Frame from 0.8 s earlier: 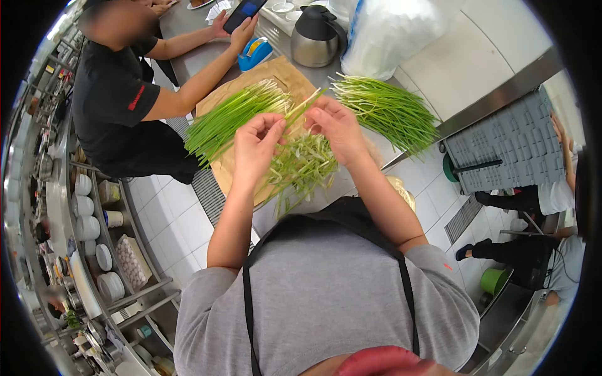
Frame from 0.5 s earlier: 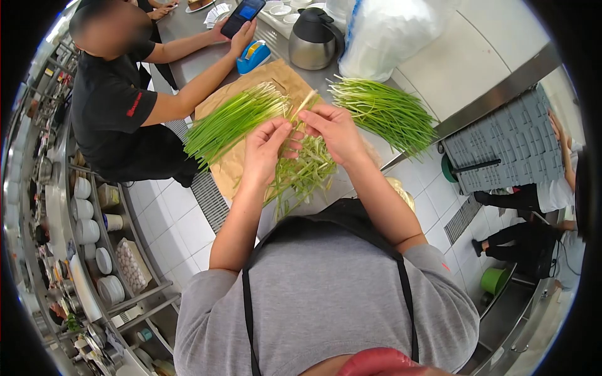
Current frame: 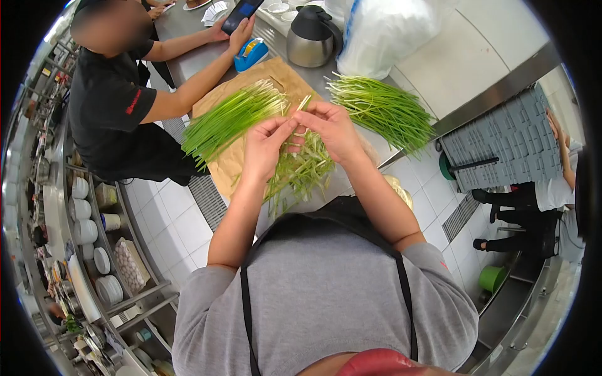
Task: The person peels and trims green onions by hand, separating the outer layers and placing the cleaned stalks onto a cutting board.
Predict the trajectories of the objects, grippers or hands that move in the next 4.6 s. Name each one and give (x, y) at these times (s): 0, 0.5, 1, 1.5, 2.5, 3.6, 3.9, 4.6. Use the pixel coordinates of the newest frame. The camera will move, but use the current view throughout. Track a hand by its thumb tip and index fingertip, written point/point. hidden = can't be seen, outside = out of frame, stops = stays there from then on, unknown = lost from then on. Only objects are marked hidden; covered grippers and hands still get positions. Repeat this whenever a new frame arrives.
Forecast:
green onion stalk: (293, 117) (286, 118) (292, 119) (306, 114) (348, 78) hidden hidden hidden
green onion leaf: hidden hidden hidden hidden hidden (323, 187) (335, 177) hidden
left hand: (292, 120)/(298, 121) (284, 121)/(291, 122) (292, 120)/(299, 123) (302, 124)/(307, 128) (240, 130)/(245, 131) (282, 142)/(288, 141) (299, 140)/(302, 150) (313, 165)/(317, 170)
right hand: (298, 115)/(296, 115) (341, 83)/(336, 86) (313, 99)/(306, 94) (331, 83)/(324, 83) (378, 55)/(368, 53) (332, 79)/(318, 68) (309, 134)/(296, 121) (395, 69)/(394, 88)

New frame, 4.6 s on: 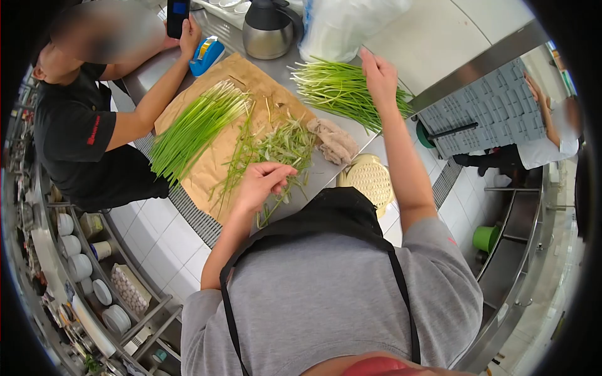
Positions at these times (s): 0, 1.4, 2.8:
thin green onion stalk: hidden (254, 119) (266, 126)
left hand: (288, 169)/(293, 172) (253, 127)/(250, 126) (264, 131)/(266, 132)
right hand: (365, 51)/(366, 72) (283, 121)/(285, 118) (274, 106)/(268, 112)

